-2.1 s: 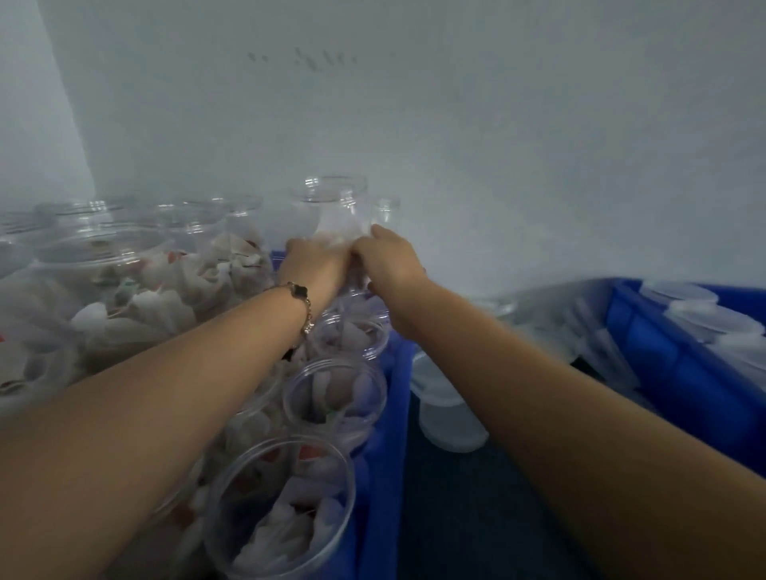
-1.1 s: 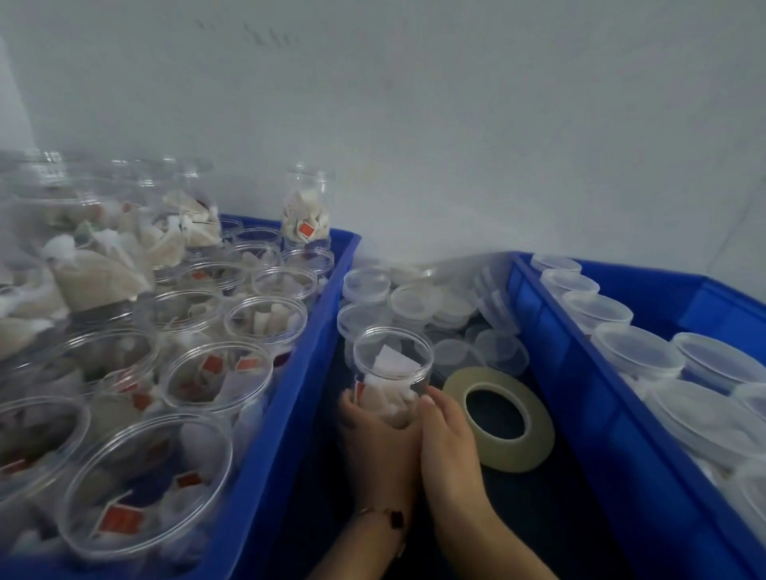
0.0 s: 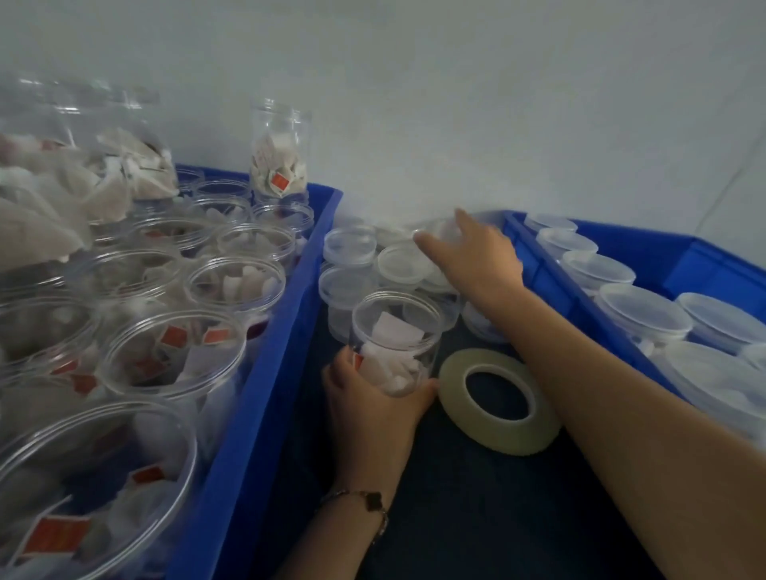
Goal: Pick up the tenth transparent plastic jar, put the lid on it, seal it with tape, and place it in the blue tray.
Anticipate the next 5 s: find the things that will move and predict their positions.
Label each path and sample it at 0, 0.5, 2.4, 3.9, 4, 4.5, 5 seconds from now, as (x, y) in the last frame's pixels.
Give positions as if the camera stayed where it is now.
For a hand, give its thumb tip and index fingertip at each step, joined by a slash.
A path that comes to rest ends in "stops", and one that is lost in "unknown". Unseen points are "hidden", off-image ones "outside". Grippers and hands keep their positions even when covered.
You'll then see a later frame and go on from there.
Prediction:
clear plastic jar of tea bags: (394, 347) (394, 353) (394, 368) (392, 351) stops
round translucent plastic lid: (445, 239) (389, 303) (395, 316) stops
left hand: (442, 384)/(354, 339) (442, 375)/(361, 330) (425, 390)/(374, 338) (512, 416)/(493, 342) (514, 419)/(491, 344) (512, 423)/(508, 388) (495, 404)/(485, 406)
right hand: (413, 237)/(450, 209) (345, 322)/(363, 279) (328, 326)/(351, 282) (476, 427)/(496, 405) (479, 431)/(491, 403) (484, 423)/(497, 401) (474, 422)/(485, 406)

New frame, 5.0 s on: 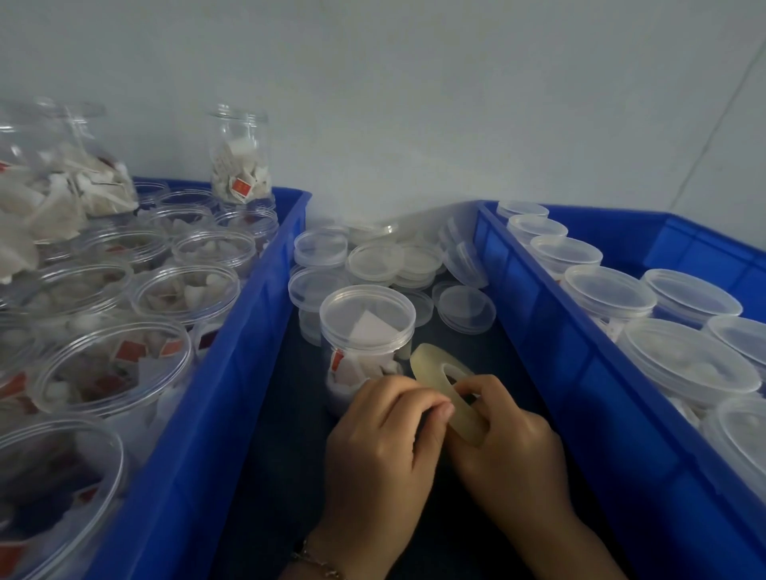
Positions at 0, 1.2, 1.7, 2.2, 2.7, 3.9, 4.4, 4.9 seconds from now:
clear plastic jar of tea bags: (365, 350) (365, 350) (365, 350) (365, 350) (365, 350) (359, 351) (363, 398) (379, 399)
roll of yellowish clear tape: (449, 390) (458, 366) (460, 342) (472, 338) (468, 339) (460, 344) (446, 328) (440, 316)
left hand: (444, 395)/(439, 398) (315, 346)/(318, 350) (311, 342)/(320, 350) (315, 344)/(321, 349) (314, 342)/(317, 352) (412, 383)/(320, 310) (406, 388)/(317, 325) (402, 383)/(350, 331)
right hand: (434, 416)/(443, 399) (448, 382)/(446, 350) (442, 354)/(460, 359) (444, 349)/(466, 348) (440, 351)/(463, 349) (446, 357)/(465, 357) (438, 328)/(447, 328) (430, 314)/(448, 322)

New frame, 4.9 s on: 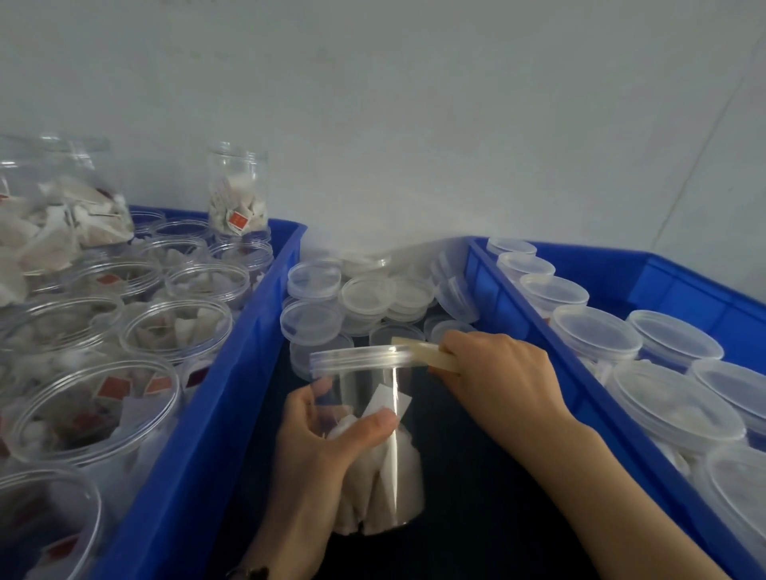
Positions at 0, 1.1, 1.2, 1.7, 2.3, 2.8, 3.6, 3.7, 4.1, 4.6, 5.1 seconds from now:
clear plastic jar of tea bags: (370, 440) (389, 456) (393, 453) (385, 464) (386, 411) (364, 416) (339, 409) (344, 408) (367, 417) (402, 421) (405, 452)
round translucent plastic lid: (363, 358) (400, 381) (396, 408) (391, 415) (388, 376) (343, 348) (342, 339) (348, 337) (374, 339) (411, 333) (418, 363)
roll of yellowish clear tape: (433, 355) (443, 381) (439, 383) (438, 391) (453, 392) (446, 367) (458, 358) (460, 355) (462, 360) (458, 362) (447, 365)
left hand: (396, 430)/(343, 371) (383, 413)/(352, 342) (359, 380)/(324, 340) (307, 388)/(317, 395) (440, 463)/(338, 367) (404, 419)/(323, 367) (377, 410)/(296, 339) (388, 415)/(303, 338) (392, 439)/(343, 345) (427, 433)/(411, 413) (416, 382)/(399, 369)
right hand: (424, 353)/(441, 362) (437, 413)/(446, 383) (429, 413)/(437, 381) (427, 399)/(437, 390) (415, 462)/(432, 362) (428, 388)/(441, 377) (479, 364)/(479, 362) (482, 362)/(481, 358) (481, 367)/(477, 363) (469, 367)/(461, 369) (448, 382)/(445, 393)

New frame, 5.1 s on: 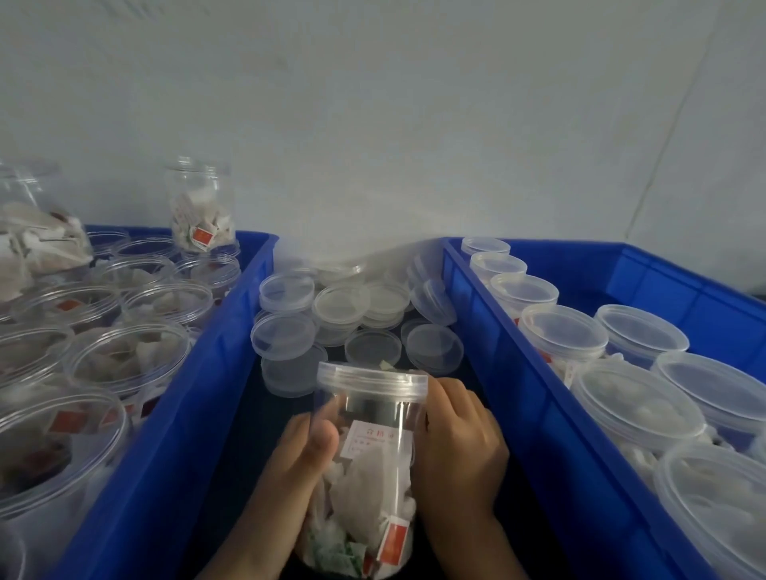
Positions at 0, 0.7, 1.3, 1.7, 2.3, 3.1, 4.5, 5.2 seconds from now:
clear plastic jar of tea bags: (363, 472) (327, 452) (322, 459) (346, 474) (316, 484) (286, 470) (301, 461) (518, 226)
round translucent plastic lid: (372, 379) (328, 372) (323, 375) (355, 387) (319, 404) (284, 403) (305, 432) (520, 134)
roll of yellowish clear tape: (413, 375) (399, 381) (405, 370) (408, 378) (386, 382) (417, 382) (398, 384) (412, 418)
left hand: (362, 402)/(363, 383) (367, 425)/(297, 375) (350, 440)/(290, 380) (365, 475)/(336, 381) (374, 473)/(316, 355) (354, 436)/(276, 379) (373, 459)/(289, 408) unknown
right hand: (414, 392)/(412, 403) (395, 388)/(399, 369) (411, 377)/(412, 369) (399, 386)/(406, 342) (373, 415)/(375, 328) (356, 425)/(340, 352) (358, 419)/(360, 396) (460, 154)/(504, 70)

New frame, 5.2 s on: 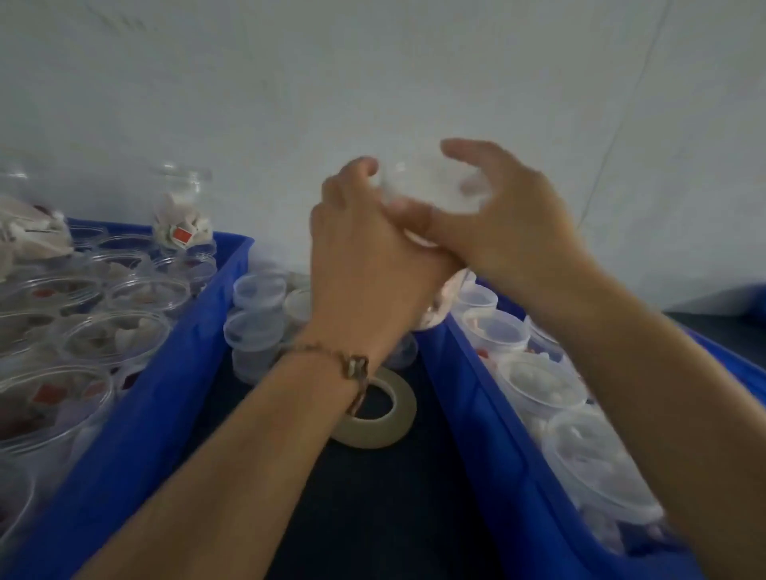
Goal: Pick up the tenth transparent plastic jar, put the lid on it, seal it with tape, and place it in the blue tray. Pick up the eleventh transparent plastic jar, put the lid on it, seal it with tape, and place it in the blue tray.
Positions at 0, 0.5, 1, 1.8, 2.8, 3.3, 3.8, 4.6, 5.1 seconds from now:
clear plastic jar of tea bags: (433, 245) (541, 261) (519, 324) hidden hidden hidden hidden hidden hidden
round translucent plastic lid: (433, 182) (548, 221) (520, 297) hidden hidden hidden hidden hidden hidden
clear plastic jar of tea bags: outside outside outside outside outside outside outside (287, 291) (302, 378)
right hand: (382, 197)/(431, 132) (519, 233)/(555, 196) (504, 302)/(522, 298) (430, 289)/(442, 278) (136, 325)/(151, 309) outside outside (262, 332)/(302, 254) (304, 452)/(344, 364)

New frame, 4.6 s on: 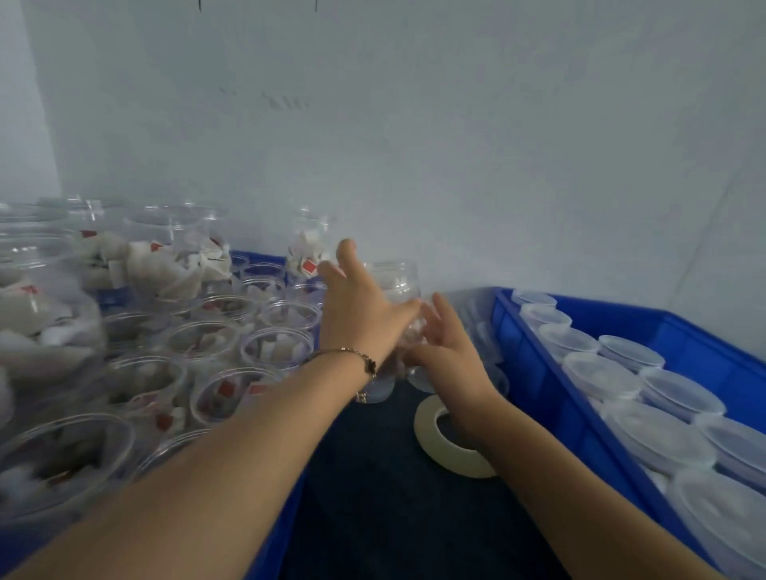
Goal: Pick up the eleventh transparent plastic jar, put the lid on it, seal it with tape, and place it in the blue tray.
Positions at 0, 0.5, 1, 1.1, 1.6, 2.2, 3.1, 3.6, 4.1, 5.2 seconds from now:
clear plastic jar of tea bags: (389, 317) (417, 395) (404, 387) (404, 385) (405, 380) (407, 388) (410, 386) (411, 388) (407, 392) (407, 384)
round translucent plastic lid: (488, 379) (488, 379) (488, 379) (488, 379) (487, 374) (490, 375) (480, 363) (478, 361) (419, 371) (401, 372)
left hand: (419, 296)/(358, 239) (443, 416)/(385, 358) (443, 426)/(370, 361) (443, 426)/(372, 361) (444, 422)/(375, 359) (442, 421)/(371, 363) stops
right hand: (402, 353)/(432, 289) (423, 466)/(455, 390) (463, 389)/(461, 364) (480, 375)/(483, 353) (461, 389)/(466, 367) (472, 389)/(464, 391) (495, 383)/(498, 368) (483, 360)/(514, 351) (426, 349)/(416, 338) (390, 391)/(382, 348)

